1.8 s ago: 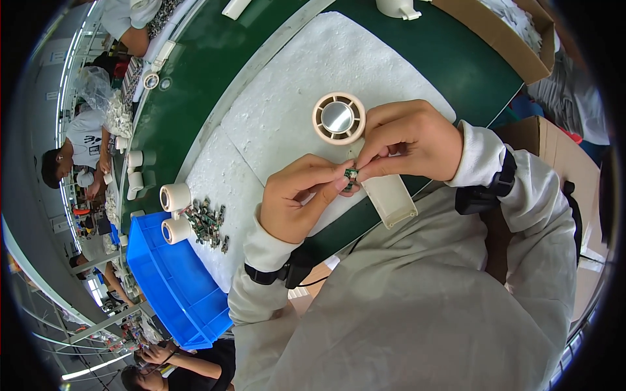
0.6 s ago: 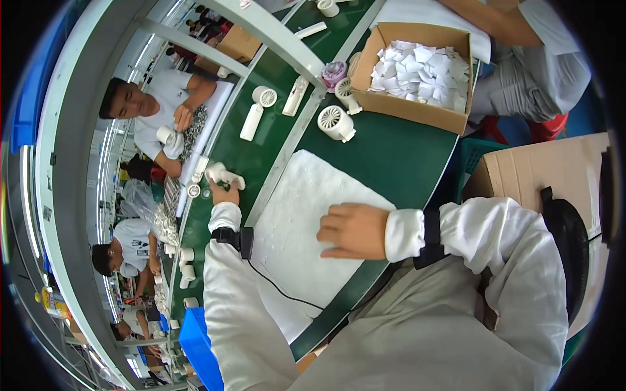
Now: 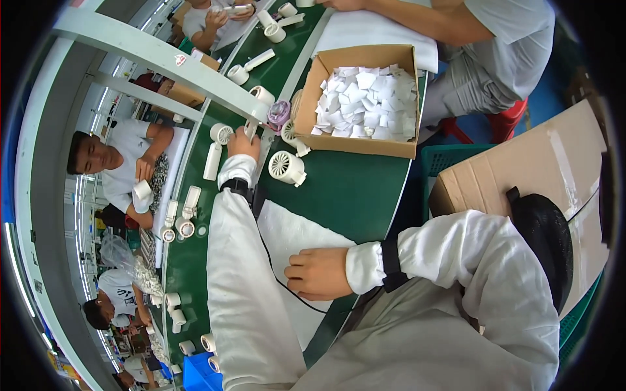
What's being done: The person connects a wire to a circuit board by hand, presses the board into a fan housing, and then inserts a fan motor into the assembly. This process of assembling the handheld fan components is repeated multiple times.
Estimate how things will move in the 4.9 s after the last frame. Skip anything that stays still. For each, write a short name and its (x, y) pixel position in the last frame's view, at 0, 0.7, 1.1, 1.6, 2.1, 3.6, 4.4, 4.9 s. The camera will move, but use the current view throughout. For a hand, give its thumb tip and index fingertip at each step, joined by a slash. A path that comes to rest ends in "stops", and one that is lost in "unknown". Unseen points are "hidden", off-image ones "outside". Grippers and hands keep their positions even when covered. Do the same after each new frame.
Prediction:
cream handheld fan housing: (254, 115) (285, 265) (295, 272) (311, 283) stops
left hand: (258, 134)/(240, 128) (298, 289)/(279, 288) (301, 280)/(292, 282) (310, 297)/(301, 302) (255, 346)/(246, 340) (303, 298)/(298, 280) (305, 299)/(301, 281) (305, 301)/(302, 287)
right hand: (302, 291)/(301, 282) (299, 282)/(279, 265) (306, 274)/(292, 268) (321, 288)/(314, 283) (325, 284)/(317, 282) (321, 288)/(315, 285) stops

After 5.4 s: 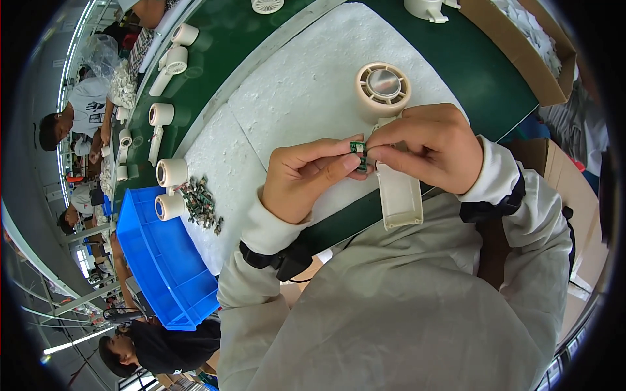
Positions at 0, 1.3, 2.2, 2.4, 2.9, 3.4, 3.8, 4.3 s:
cream handheld fan housing: (391, 147) (384, 130) (389, 131) (389, 131) (385, 139) (383, 136) (382, 139) (381, 134)
small green circuit board: (359, 153) (362, 131) (360, 138) (367, 139) (364, 148) (360, 135) (362, 123) (371, 116)
left hand: (346, 160)/(355, 136) (353, 145)/(358, 126) (352, 147)/(359, 126) (355, 152)/(364, 129) (346, 159)/(357, 137) (348, 159)/(359, 132) (348, 138)/(359, 106) (355, 136)/(363, 103)
right hand: (382, 154)/(375, 148) (387, 158)/(366, 149) (394, 148)/(383, 137) (394, 145)/(386, 135) (394, 149)/(389, 145) (375, 153)/(375, 139) (381, 133)/(380, 124) (392, 128)/(396, 120)

